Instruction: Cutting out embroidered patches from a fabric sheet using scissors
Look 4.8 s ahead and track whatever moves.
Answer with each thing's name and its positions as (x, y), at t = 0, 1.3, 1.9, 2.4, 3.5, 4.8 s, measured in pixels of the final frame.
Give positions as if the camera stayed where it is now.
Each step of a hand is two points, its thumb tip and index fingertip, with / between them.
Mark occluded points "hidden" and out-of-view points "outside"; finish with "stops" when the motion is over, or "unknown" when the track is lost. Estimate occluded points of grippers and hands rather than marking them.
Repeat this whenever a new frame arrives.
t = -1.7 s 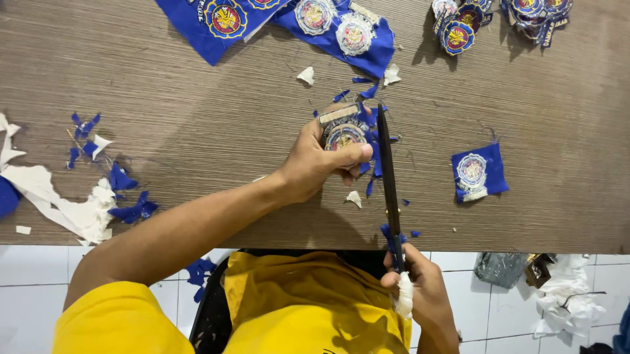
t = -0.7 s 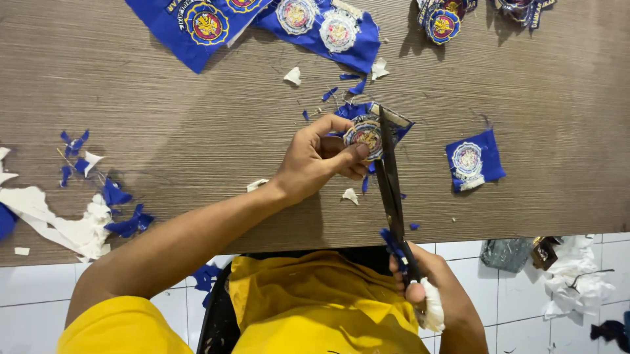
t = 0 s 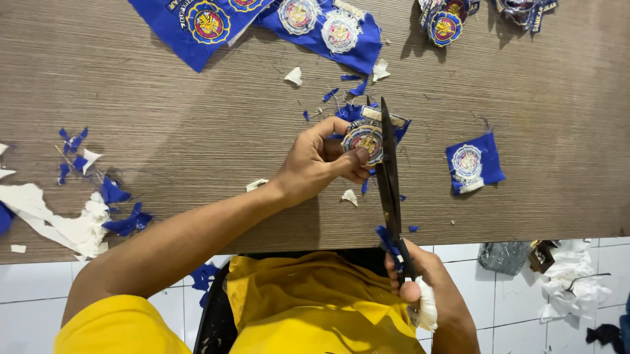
round embroidered patch with name tab: (367, 139) (366, 152) (367, 153) (363, 157) (360, 162) (368, 171)
left hand: (364, 155)/(353, 146) (369, 173)/(364, 172) (371, 173)/(361, 179) (366, 174)/(362, 176) (362, 176)/(353, 182) (368, 176)/(364, 178)
right hand: (399, 238)/(388, 258) (413, 294)/(383, 268) (399, 252)/(386, 263) (408, 289)/(392, 269) (414, 304)/(392, 278) (401, 291)/(387, 270)

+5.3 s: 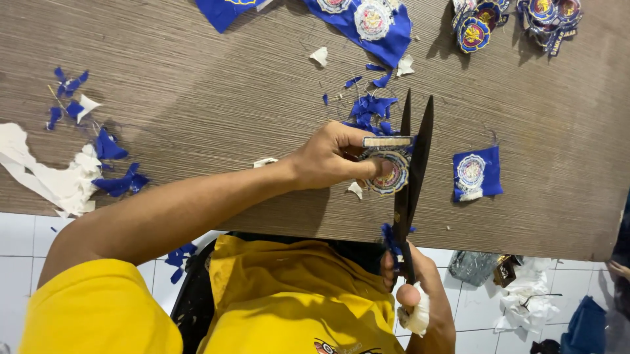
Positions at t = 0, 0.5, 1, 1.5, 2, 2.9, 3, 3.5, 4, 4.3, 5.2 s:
large black tailor scissors: (404, 209) (402, 205) (402, 205) (410, 236) (399, 213) (395, 202) (394, 201) (393, 200) (397, 201) (394, 205) (436, 197)
round embroidered patch with name tab: (386, 165) (385, 163) (385, 158) (367, 117) (372, 129) (367, 128) (365, 129) (365, 128) (371, 128) stops
left hand: (388, 169)/(380, 173) (388, 169)/(396, 160) (391, 170)/(407, 143) (374, 129)/(372, 128) (383, 141)/(379, 142) (383, 147)/(372, 105) (382, 147)/(370, 104) (381, 146)/(368, 105) (385, 144)/(377, 122) (386, 156)/(379, 129) (382, 140)/(390, 115)
right hand: (418, 297)/(386, 267) (414, 291)/(384, 261) (403, 283)/(383, 261) (434, 298)/(393, 278) (417, 289)/(384, 253) (407, 278)/(383, 252) (405, 277)/(385, 255) (395, 267)/(389, 257) (399, 245)/(389, 256) (423, 279)/(379, 259) (451, 267)/(411, 252)

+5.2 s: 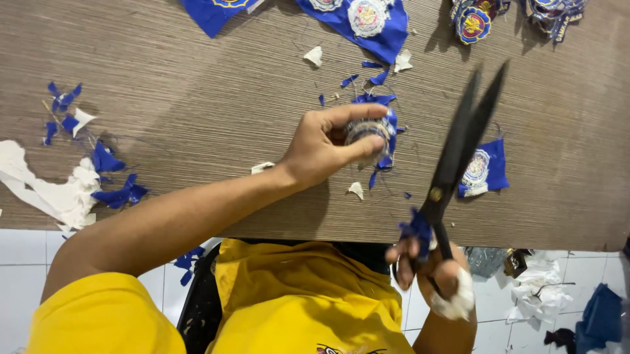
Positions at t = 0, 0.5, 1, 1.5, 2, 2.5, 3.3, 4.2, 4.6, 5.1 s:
large black tailor scissors: (437, 197) (479, 126) (485, 127) (444, 143) (420, 186) (426, 183) (442, 199) (474, 204) stops
round embroidered patch with name tab: (369, 133) (383, 164) (380, 160) (372, 149) (367, 148) (371, 141) (379, 146) (378, 141) stops
left hand: (379, 141)/(386, 115) (386, 171)/(401, 148) (389, 166)/(399, 134) (387, 168)/(390, 129) (381, 144)/(386, 121) (385, 158)/(378, 97) (373, 148)/(368, 89) (372, 139)/(367, 75) stops
right hand: (454, 268)/(414, 253) (402, 174)/(421, 177) (411, 171)/(423, 175) (389, 197)/(399, 200) (417, 219)/(402, 226) (399, 238)/(405, 234) (417, 237)/(466, 249) (441, 238)/(496, 261) (446, 238)/(501, 264) (446, 238)/(499, 258)

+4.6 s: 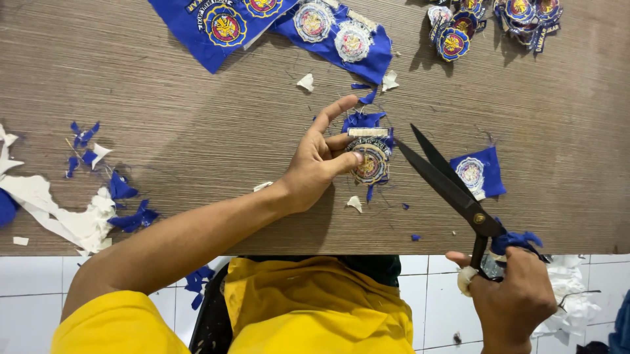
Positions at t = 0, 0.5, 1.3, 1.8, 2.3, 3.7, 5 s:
large black tailor scissors: (477, 217) (474, 216) (476, 216) (471, 215) (469, 213) (450, 209) (474, 225)
left hand: (362, 156)/(356, 99) (362, 157)/(356, 100) (368, 162)/(376, 129) (367, 162)/(374, 134) (367, 165)/(374, 142) (359, 140)/(366, 133) (373, 165)/(375, 135)
right hand: (448, 248)/(504, 272) (447, 248)/(501, 266) (453, 246)/(510, 259) (448, 246)/(504, 260) (449, 244)/(503, 253) (427, 254)/(468, 272) (451, 259)/(503, 269)

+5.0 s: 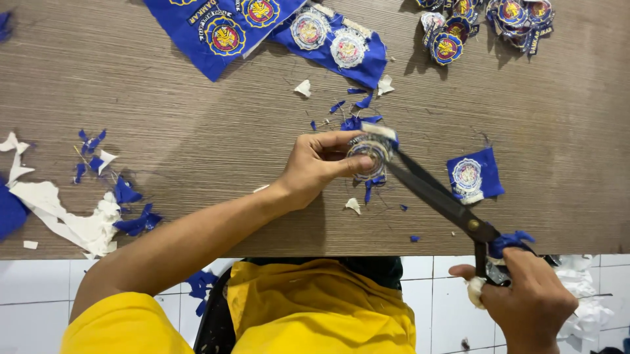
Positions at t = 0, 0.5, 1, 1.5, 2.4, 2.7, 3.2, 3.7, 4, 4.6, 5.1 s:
large black tailor scissors: (471, 224) (465, 223) (453, 216) (450, 208) (456, 221) (459, 218) (457, 215) (512, 203) (471, 174) (409, 143) (371, 148)
round embroidered patch with name tab: (369, 155) (373, 161) (372, 171) (376, 171) (366, 146) (363, 147) (370, 156) (372, 157) (375, 168) (366, 183) (350, 191)
left hand: (368, 166)/(369, 137) (364, 165)/(368, 124) (363, 169)/(368, 127) (366, 171)/(354, 112) (361, 159)/(362, 132) (363, 159)/(365, 132) (364, 165)/(376, 150) (366, 171)/(372, 132) (375, 183)/(378, 156) (355, 140)/(360, 134) (361, 140)/(369, 141)
right hand: (450, 258)/(502, 267) (455, 256)/(505, 263) (445, 254)/(494, 251) (446, 244)/(490, 253) (447, 254)/(491, 252) (449, 256)/(495, 251) (445, 252)/(493, 250) (486, 257)/(484, 247) (438, 217)/(431, 215) (366, 197)/(386, 199) (353, 204)/(368, 199)

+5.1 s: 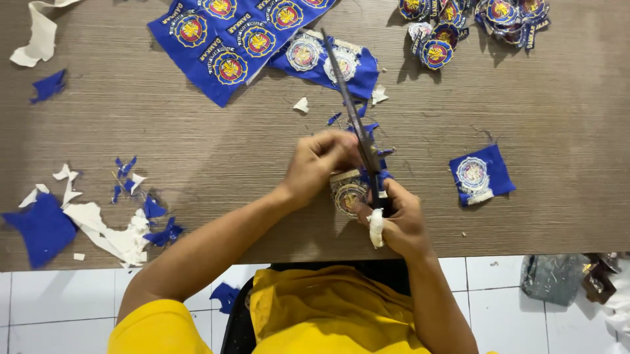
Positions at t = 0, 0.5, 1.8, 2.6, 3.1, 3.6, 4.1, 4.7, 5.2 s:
large black tailor scissors: (368, 152) (414, 148) (369, 218) (420, 205) (423, 203) (446, 207) (425, 202) (398, 230) (391, 232)
round embroidered patch with name tab: (349, 194) (364, 171) (370, 131) (371, 139) (373, 143) (371, 143) (341, 160) (351, 161) (353, 165)
left hand: (354, 145)/(362, 146) (356, 158)/(359, 149) (340, 137)/(340, 132) (344, 140)/(351, 136) (355, 154)/(358, 136) (350, 150)/(349, 140) (348, 149)/(339, 120) (362, 160)/(346, 125) (366, 162)/(365, 153)
right hand: (356, 206)/(369, 201) (374, 199)/(387, 197) (417, 270)/(385, 280) (396, 258)/(443, 265) (402, 254)/(453, 257) (430, 263)/(432, 257) (415, 256)/(410, 259) (423, 295)/(393, 280) (413, 301)/(391, 285)

